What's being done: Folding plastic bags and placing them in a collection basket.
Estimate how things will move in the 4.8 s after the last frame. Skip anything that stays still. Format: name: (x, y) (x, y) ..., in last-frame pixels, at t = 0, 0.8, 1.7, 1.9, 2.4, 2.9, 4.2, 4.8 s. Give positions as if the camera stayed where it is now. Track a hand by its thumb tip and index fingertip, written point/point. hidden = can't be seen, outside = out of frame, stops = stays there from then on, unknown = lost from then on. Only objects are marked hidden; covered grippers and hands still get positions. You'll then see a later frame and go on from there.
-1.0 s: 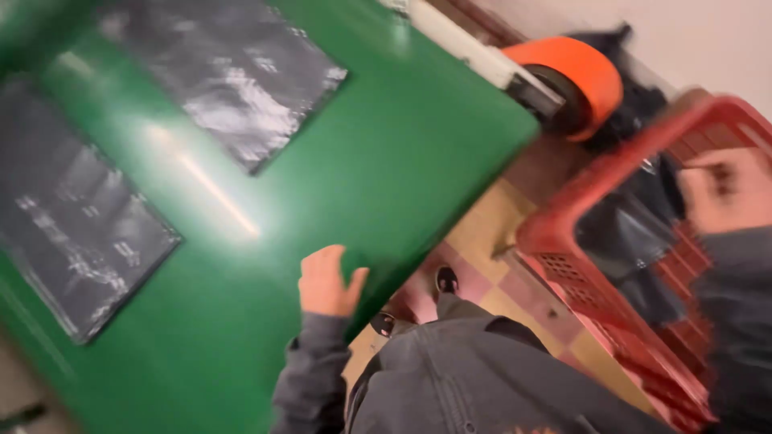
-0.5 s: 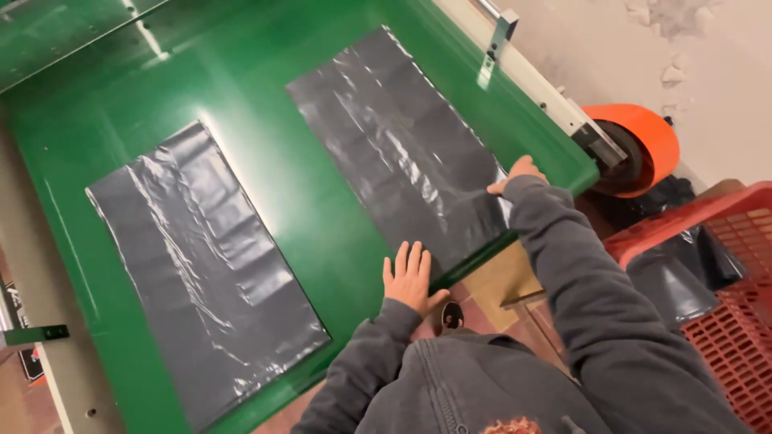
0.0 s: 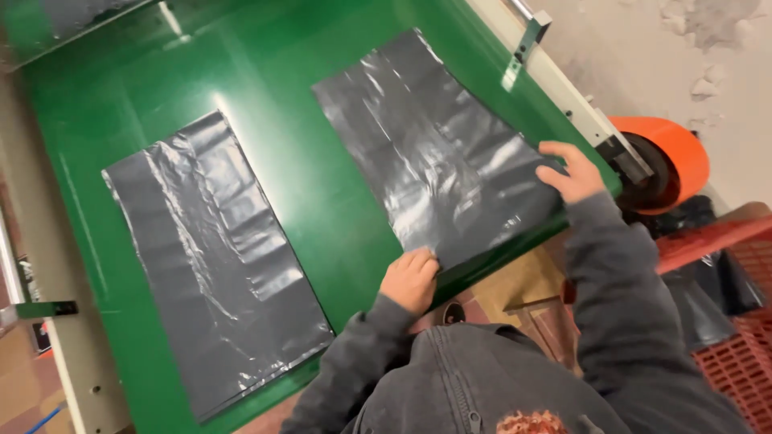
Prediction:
dark gray plastic bag: (437, 157) (382, 209) (371, 190) (377, 192) (412, 217) (404, 246) (395, 321) (395, 321)
dark gray plastic bag: (217, 265) (217, 265) (217, 265) (217, 265) (217, 265) (217, 265) (171, 368) (187, 346)
left hand: (429, 274)/(431, 261) (308, 198)/(302, 201) (297, 212)/(310, 205) (347, 256)/(336, 228) (374, 209)/(382, 230) (368, 234)/(356, 238) (71, 386)/(68, 384) (144, 343)/(114, 325)
right hand: (537, 172)/(539, 153) (388, 148)/(390, 116) (436, 207)/(429, 201) (441, 212)/(433, 204) (433, 253)/(427, 247) (449, 250)/(455, 244) (243, 308)/(236, 288) (226, 275)/(227, 259)

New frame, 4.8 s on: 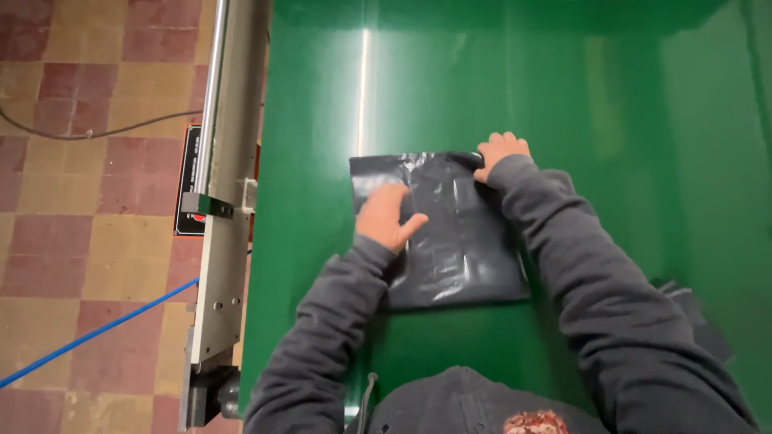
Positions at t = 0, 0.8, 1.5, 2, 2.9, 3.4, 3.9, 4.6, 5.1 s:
dark gray plastic bag: (697, 319) (697, 319) (697, 319) (681, 224) outside outside outside outside hidden
dark gray plastic bag: (440, 231) (459, 243) (481, 244) (671, 218) outside outside outside outside hidden
left hand: (425, 216)/(402, 185) (400, 288)/(405, 276) (464, 234)/(448, 232) (647, 195)/(624, 191) outside outside outside outside (743, 368)/(752, 335)
right hand: (480, 175)/(485, 158) (495, 280)/(483, 252) (490, 257)/(486, 254) (707, 216)/(749, 198) outside outside outside outside outside

